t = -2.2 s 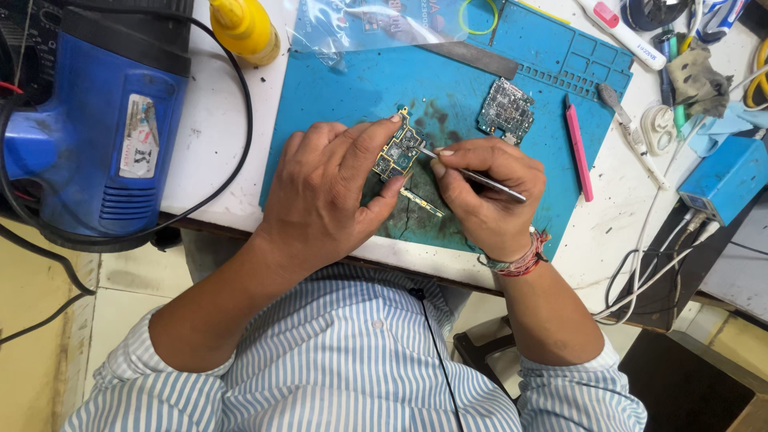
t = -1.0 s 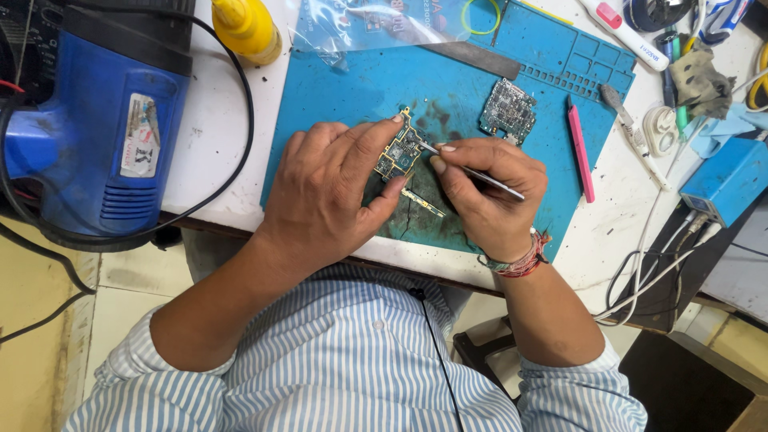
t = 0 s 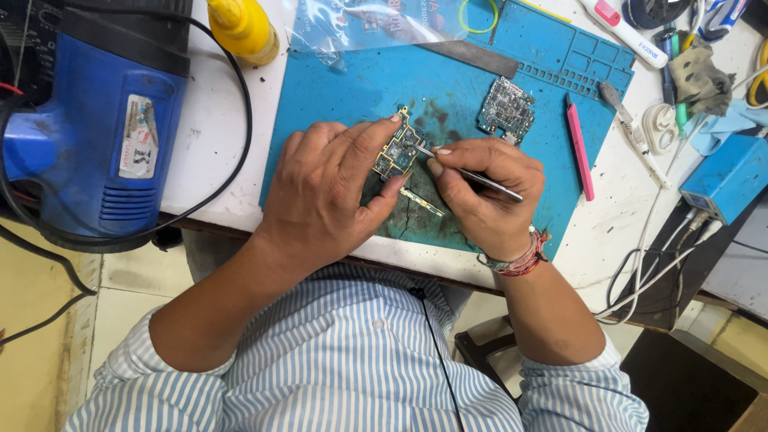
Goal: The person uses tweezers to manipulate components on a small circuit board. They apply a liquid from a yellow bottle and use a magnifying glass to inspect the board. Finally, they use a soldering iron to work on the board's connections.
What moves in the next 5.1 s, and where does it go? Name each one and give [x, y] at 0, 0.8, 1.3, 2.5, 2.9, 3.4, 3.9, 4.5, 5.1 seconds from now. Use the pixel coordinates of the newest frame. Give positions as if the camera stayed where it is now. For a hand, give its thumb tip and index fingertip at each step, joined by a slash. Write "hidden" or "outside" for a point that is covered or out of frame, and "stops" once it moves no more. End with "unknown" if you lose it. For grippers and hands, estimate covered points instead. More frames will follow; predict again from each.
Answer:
left hand: [399, 181]/[393, 118] [398, 180]/[394, 117] [398, 181]/[394, 118] [399, 181]/[394, 118] [399, 181]/[395, 118] [399, 182]/[396, 119] [400, 182]/[396, 119] [400, 182]/[396, 120] [400, 181]/[400, 164]
right hand: [441, 167]/[444, 156] [443, 164]/[446, 153] [445, 164]/[447, 155] [445, 163]/[449, 153] [447, 166]/[449, 156] [444, 164]/[447, 154] [446, 163]/[450, 155] [452, 160]/[457, 152] [448, 182]/[456, 171]

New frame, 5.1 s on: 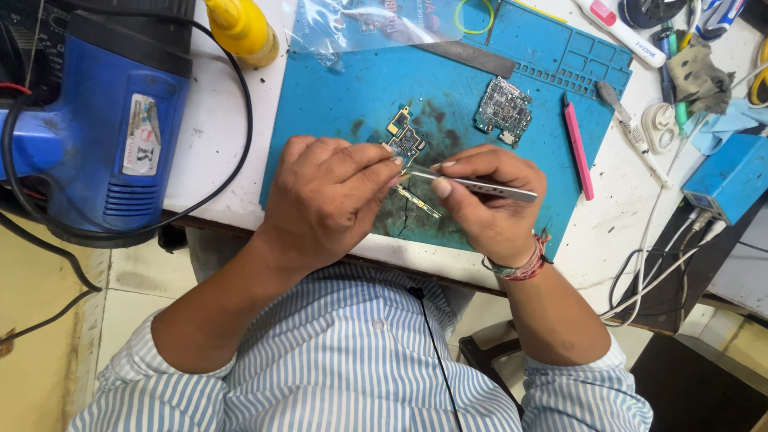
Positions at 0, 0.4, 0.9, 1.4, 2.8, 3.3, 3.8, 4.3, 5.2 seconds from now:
metal tweezers: [473, 185] [489, 169] [486, 159] [468, 178] [474, 169] stops
right hand: [443, 182]/[451, 171] [467, 161]/[473, 147] [462, 163]/[469, 144] [437, 181]/[441, 167] [439, 156]/[447, 153] [434, 158]/[441, 156] [439, 157]/[446, 152] stops

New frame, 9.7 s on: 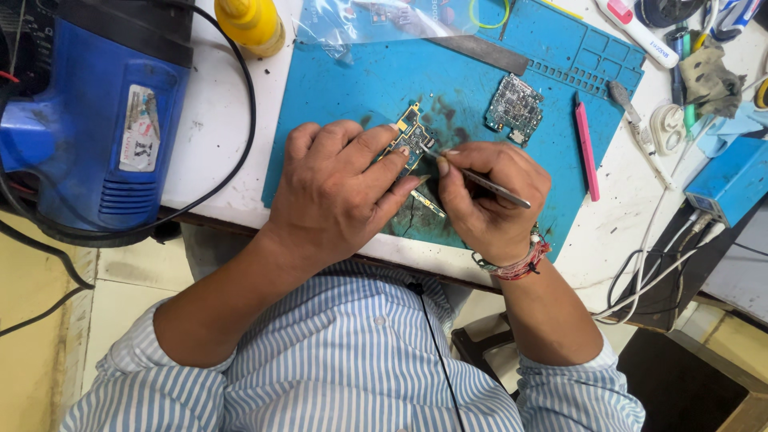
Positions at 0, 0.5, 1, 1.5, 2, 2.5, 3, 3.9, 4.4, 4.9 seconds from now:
small gold-edged circuit board: [410, 144] [410, 145] [409, 144] [409, 143] [408, 143] [408, 148] [418, 155] [414, 149] [434, 157] [428, 168]
metal tweezers: [476, 178] [476, 179] [473, 179] [474, 179] [474, 180] [493, 177] [544, 171] [584, 98] [577, 92] [543, 137]
left hand: [413, 184]/[401, 153] [412, 183]/[400, 152] [411, 182]/[400, 152] [412, 182]/[400, 151] [411, 182]/[399, 151] [410, 186]/[401, 152] [398, 182]/[395, 173] [411, 152]/[391, 150] [432, 198]/[434, 180] [407, 165]/[404, 150]
right hand: [445, 160]/[454, 158] [445, 161]/[452, 158] [443, 160]/[451, 159] [443, 162]/[452, 160] [443, 162]/[451, 160] [458, 158]/[468, 157] [515, 151]/[523, 134] [547, 64]/[585, 29] [519, 92]/[553, 68] [524, 111]/[518, 75]

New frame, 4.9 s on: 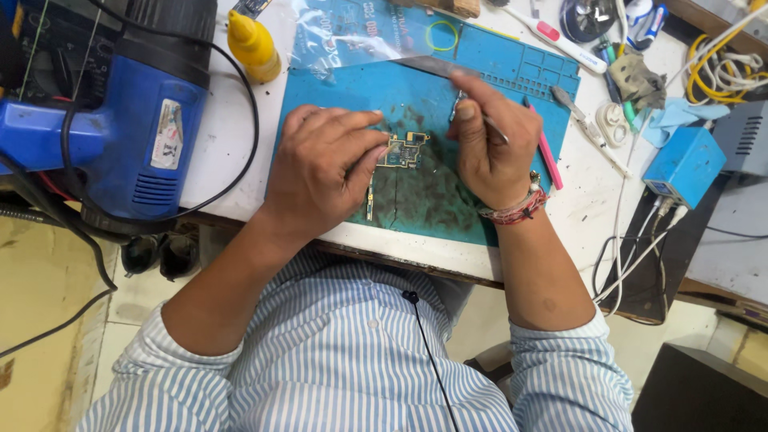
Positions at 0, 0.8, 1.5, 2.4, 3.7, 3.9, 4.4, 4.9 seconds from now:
metal tweezers: [482, 116] [473, 124] [466, 130] [447, 137] [474, 142] [469, 147] [460, 154] [460, 154]
right hand: [463, 97]/[456, 74] outside [431, 134]/[438, 116] [417, 146]/[416, 133] [446, 139]/[452, 138] [440, 141]/[447, 142] [426, 148]/[440, 148] [427, 150]/[438, 150]

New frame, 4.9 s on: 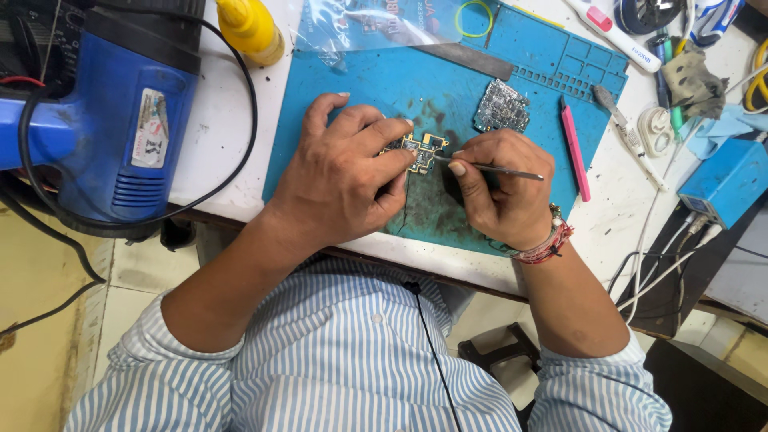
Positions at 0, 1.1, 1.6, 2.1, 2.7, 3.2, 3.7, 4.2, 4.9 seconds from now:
yellow squeeze bottle: [251, 29] [350, 126] [379, 127] [379, 125] [270, 40] [316, 81] [344, 86] [245, 29] [251, 33]
left hand: [401, 172]/[406, 157] [351, 143]/[338, 100] [353, 135]/[370, 116] [348, 132]/[368, 113] [303, 64]/[261, 32] [384, 186]/[384, 160] [349, 112]/[332, 61] [275, 50]/[222, 11] [402, 192]/[408, 173]

